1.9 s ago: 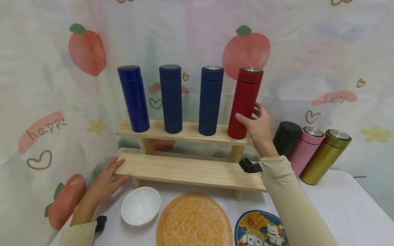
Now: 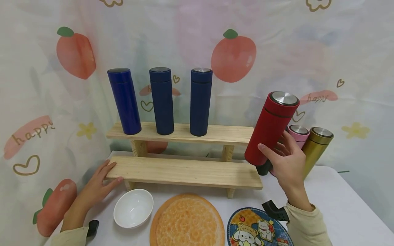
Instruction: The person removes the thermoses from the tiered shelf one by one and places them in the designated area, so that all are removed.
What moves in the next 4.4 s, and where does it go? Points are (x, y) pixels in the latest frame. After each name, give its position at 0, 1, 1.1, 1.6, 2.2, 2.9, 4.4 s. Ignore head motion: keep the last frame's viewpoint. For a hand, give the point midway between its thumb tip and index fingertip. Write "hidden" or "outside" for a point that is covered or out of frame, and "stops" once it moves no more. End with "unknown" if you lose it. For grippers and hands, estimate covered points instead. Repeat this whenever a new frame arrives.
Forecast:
red thermos: (270, 129) (288, 144) (288, 146) (281, 154) (277, 160) (277, 163) (273, 162)
right hand: (276, 134) (294, 147) (293, 148) (288, 157) (283, 162) (283, 165) (303, 143)

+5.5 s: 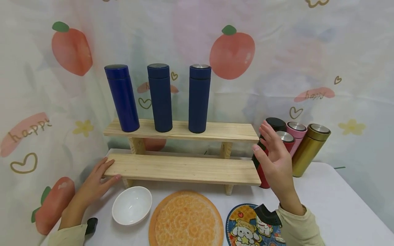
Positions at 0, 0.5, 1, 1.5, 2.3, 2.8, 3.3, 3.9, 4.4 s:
navy thermos with silver top: (199, 99) (199, 99) (199, 99) (199, 99) (201, 101) (205, 107) (217, 118) (234, 137) (254, 142)
right hand: (264, 136) (232, 118) (220, 100) (212, 95) (207, 102) (211, 110) (223, 121) (242, 138) (260, 143)

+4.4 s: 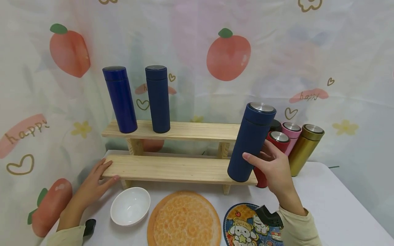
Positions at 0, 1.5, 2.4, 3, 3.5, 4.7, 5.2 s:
navy thermos with silver top: (251, 142) (310, 145) (297, 157) (292, 161) stops
right hand: (257, 143) (314, 145) (302, 158) (296, 161) (297, 161) (314, 139) (290, 140)

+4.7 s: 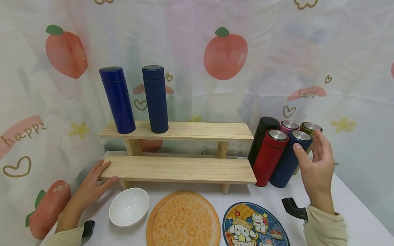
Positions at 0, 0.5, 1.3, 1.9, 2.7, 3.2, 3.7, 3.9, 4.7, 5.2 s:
navy thermos with dark top: (156, 99) (156, 99) (156, 99) (156, 99) (156, 99) (157, 99) (158, 100) (158, 100) (165, 103) (173, 110)
right hand: (312, 137) (288, 138) (240, 148) (203, 142) (178, 120) (168, 107) (167, 101) (165, 102) (171, 107) (179, 116)

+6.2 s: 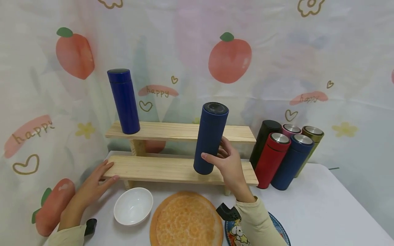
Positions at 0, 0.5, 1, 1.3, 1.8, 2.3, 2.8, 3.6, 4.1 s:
navy thermos with dark top: (210, 138) (231, 144) (261, 140) (285, 138) (330, 139) (350, 149) (338, 157) (318, 163) hidden
right hand: (216, 143) (236, 149) (264, 144) (288, 141) (327, 143) (344, 152) (335, 160) (320, 165) unknown

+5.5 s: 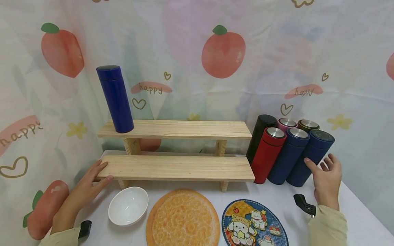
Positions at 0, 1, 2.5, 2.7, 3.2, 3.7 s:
right hand: (324, 155) (313, 130) (225, 148) (212, 152) (185, 147) (161, 133)

